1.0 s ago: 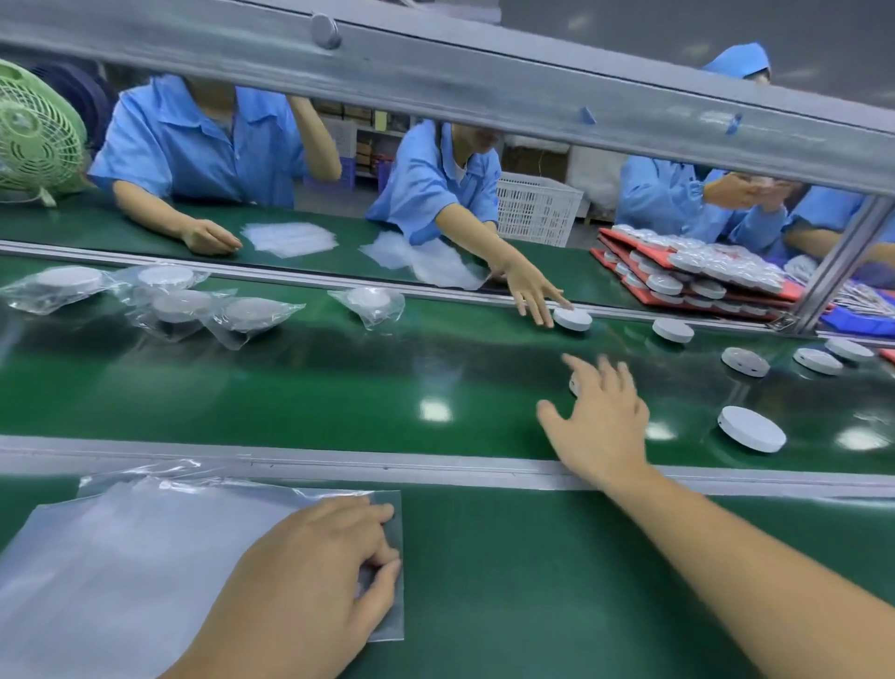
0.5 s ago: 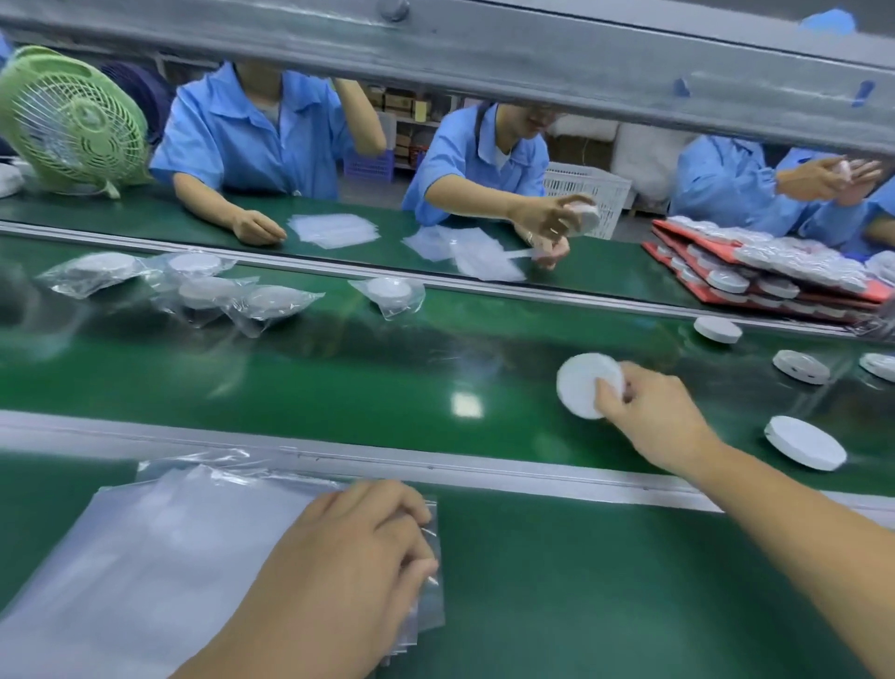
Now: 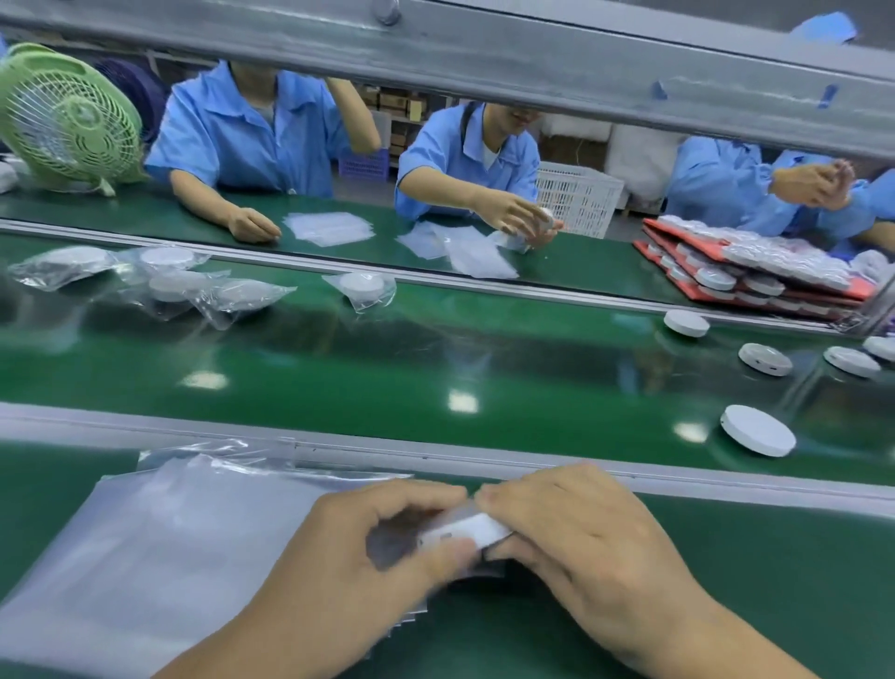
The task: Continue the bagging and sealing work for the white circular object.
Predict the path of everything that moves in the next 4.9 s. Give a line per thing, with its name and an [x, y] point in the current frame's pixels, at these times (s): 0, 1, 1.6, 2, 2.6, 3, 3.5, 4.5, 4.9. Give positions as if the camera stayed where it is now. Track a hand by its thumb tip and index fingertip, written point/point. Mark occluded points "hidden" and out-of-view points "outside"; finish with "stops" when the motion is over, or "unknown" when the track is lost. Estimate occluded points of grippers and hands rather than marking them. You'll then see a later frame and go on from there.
white round disc: [463, 532] [483, 297] [419, 302] stops
white round disc: [757, 430] hidden [644, 427] [405, 537] [463, 355] [482, 317] [414, 317] stops
clear plastic bag: [427, 539] [479, 288] [416, 296] stops
clear plastic bag: hidden hidden [342, 526] [378, 545] [446, 350] [478, 320] [411, 320] stops
left hand: [480, 552]/[477, 497] [441, 568]/[439, 580] [426, 535]/[429, 547] [480, 555]/[476, 492] [399, 470]/[400, 466] [438, 586]/[438, 568] [428, 575]/[426, 583] [442, 567]/[432, 560] [442, 562]/[437, 550]
right hand: [494, 522]/[483, 492] [488, 315]/[483, 316] [645, 428]/[633, 388] [472, 511]/[464, 497] [501, 340]/[494, 333] [511, 357]/[503, 354] [783, 452]/[789, 445] [450, 531]/[446, 510] [448, 527]/[436, 507]

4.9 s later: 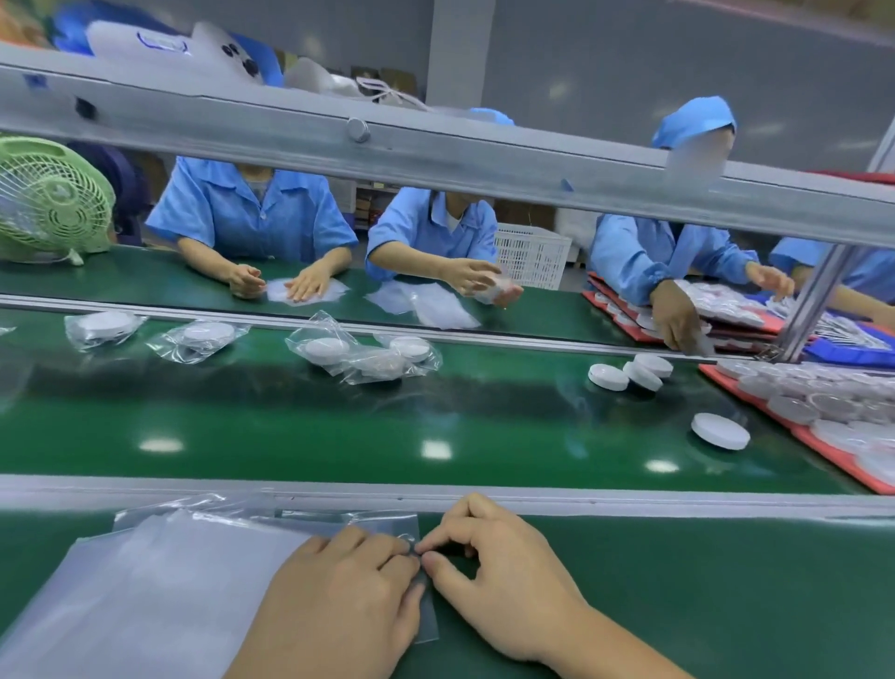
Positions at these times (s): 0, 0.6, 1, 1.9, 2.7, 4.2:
white round disc: [720, 431] [720, 431] [720, 431] [720, 431] [720, 431] [398, 504]
clear plastic bag: [371, 571] [371, 571] [371, 571] [371, 571] [371, 571] [415, 521]
left hand: [420, 590]/[415, 584] [420, 609]/[417, 602] [419, 603]/[414, 596] [420, 609]/[417, 595] [414, 636]/[425, 599] [406, 508]/[387, 448]
right hand: [424, 558]/[412, 542] [429, 554]/[422, 545] [435, 549]/[424, 542] [437, 548]/[425, 541] [424, 556]/[417, 545] [409, 484]/[416, 481]

